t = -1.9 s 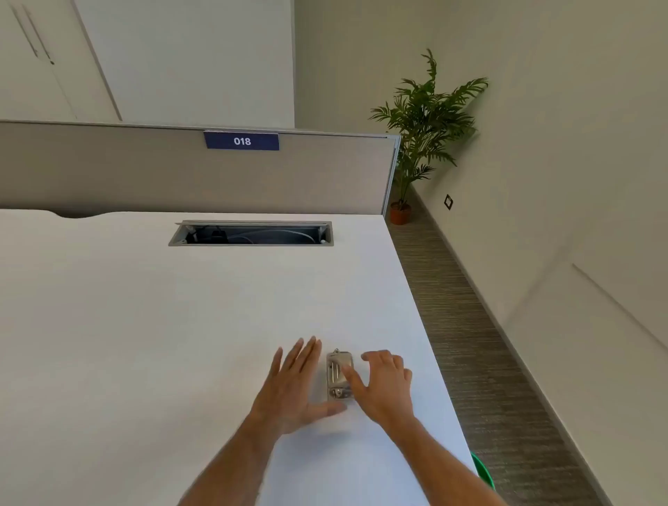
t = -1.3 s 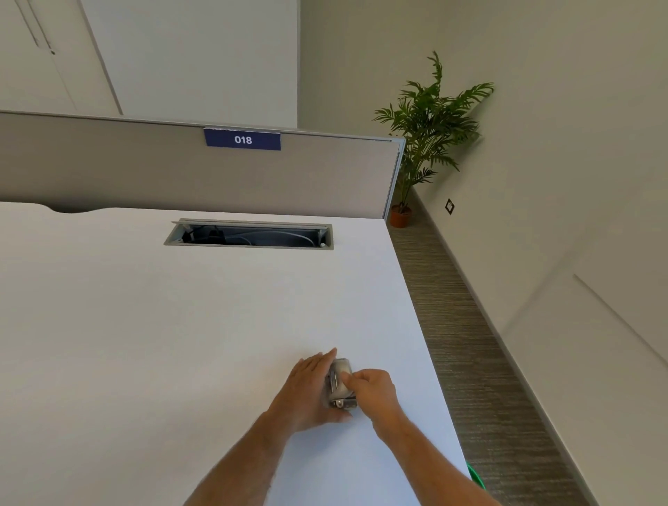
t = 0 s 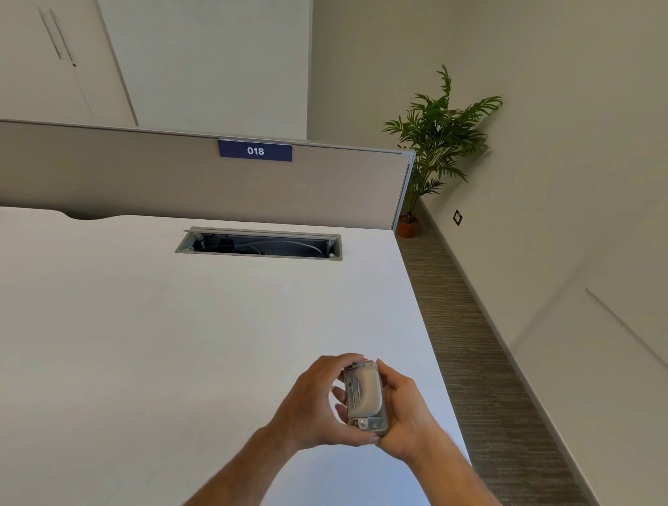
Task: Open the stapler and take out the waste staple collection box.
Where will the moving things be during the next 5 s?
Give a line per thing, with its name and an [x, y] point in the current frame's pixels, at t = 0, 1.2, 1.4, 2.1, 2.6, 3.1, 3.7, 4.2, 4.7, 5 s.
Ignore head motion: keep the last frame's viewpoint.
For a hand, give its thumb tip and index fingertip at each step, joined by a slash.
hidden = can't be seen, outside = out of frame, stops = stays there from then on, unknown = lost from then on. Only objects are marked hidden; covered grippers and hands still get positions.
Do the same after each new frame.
grey metal stapler (hole-punch style): [364, 395] [363, 390] [363, 394] [363, 393] [365, 384] [384, 361] [381, 361] [381, 362] [376, 371] [380, 369]
left hand: [378, 436]/[365, 359] [383, 429]/[359, 351] [383, 430]/[357, 351] [340, 356]/[358, 368] [339, 350]/[358, 364] [365, 384]/[375, 394] [363, 384]/[376, 389] [372, 378]/[356, 363] [388, 406]/[377, 329] [396, 407]/[381, 330]
right hand: [373, 362]/[344, 368] [378, 361]/[360, 375] [362, 380]/[371, 394] [364, 384]/[361, 381] [369, 369]/[363, 369] [390, 343]/[383, 348] [387, 343]/[379, 349] [386, 343]/[379, 348] [377, 356]/[368, 359] [401, 339]/[367, 349]

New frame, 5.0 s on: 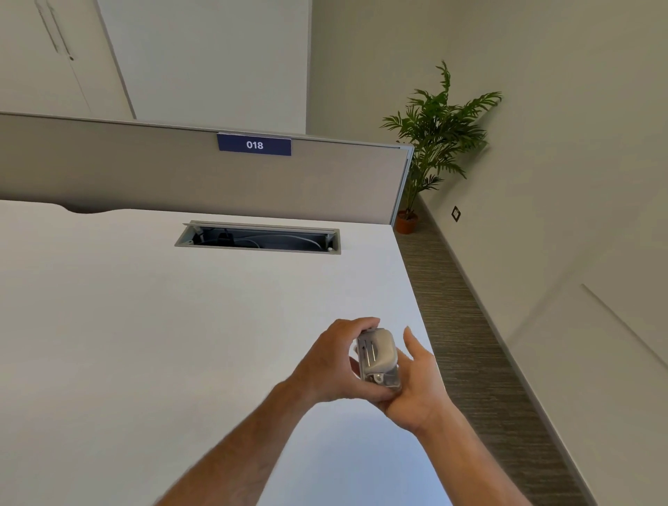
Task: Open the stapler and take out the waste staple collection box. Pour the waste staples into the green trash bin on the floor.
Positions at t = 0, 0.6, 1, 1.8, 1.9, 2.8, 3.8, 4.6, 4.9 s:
grey metal stapler (hole-punch style): [377, 357] [381, 355] [381, 352] [334, 388] [331, 392] hidden [323, 386] stops
translucent plastic collection box: hidden hidden hidden [400, 391] [402, 393] [427, 409] outside outside outside
left hand: [392, 392]/[378, 319] [394, 390]/[379, 317] [393, 385]/[376, 314] [344, 425]/[335, 356] [341, 431]/[333, 361] [376, 391]/[357, 337] [599, 487]/[543, 399] outside/[495, 459] outside/[467, 468]
right hand: [398, 328]/[364, 338] [385, 330]/[357, 336] [380, 331]/[353, 337] [409, 364]/[382, 360] [410, 366]/[383, 361] [436, 385]/[410, 372] outside/[635, 477] outside outside

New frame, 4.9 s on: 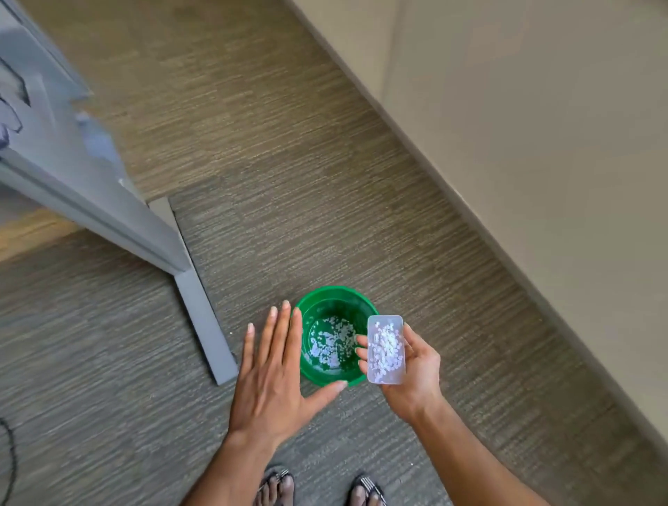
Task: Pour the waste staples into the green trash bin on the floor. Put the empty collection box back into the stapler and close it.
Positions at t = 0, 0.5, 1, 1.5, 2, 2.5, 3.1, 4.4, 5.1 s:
translucent plastic collection box: [386, 349] [348, 337] [339, 327] [341, 334] [436, 266] hidden hidden hidden hidden
left hand: [344, 383]/[294, 312] [327, 379]/[286, 322] [325, 378]/[284, 317] [338, 373]/[290, 310] [448, 358]/[331, 226] unknown
right hand: [406, 329]/[375, 331] [342, 318]/[346, 325] [320, 332]/[349, 306] [335, 316]/[345, 304] [468, 229]/[414, 213] unknown

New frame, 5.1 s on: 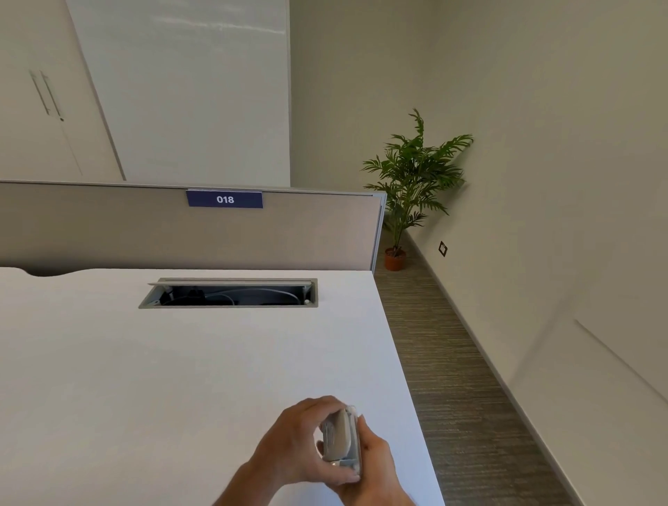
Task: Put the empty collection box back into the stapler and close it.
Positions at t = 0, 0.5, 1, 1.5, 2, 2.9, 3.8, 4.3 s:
grey metal stapler (hole-punch style): [340, 439] [340, 441] [343, 433] [340, 426] [340, 434] [334, 435] [325, 463] [325, 469]
left hand: [358, 483]/[350, 409] [359, 485]/[352, 410] [361, 473]/[351, 406] [363, 483]/[345, 389] [324, 423]/[331, 416] [320, 448]/[326, 410] [299, 462]/[277, 435] [301, 469]/[273, 437]
right hand: [355, 414]/[330, 416] [351, 415]/[324, 421] [354, 413]/[327, 418] [345, 445]/[325, 424] [342, 449]/[325, 424] [345, 451]/[335, 424] [326, 459]/[327, 464] [324, 467]/[327, 472]

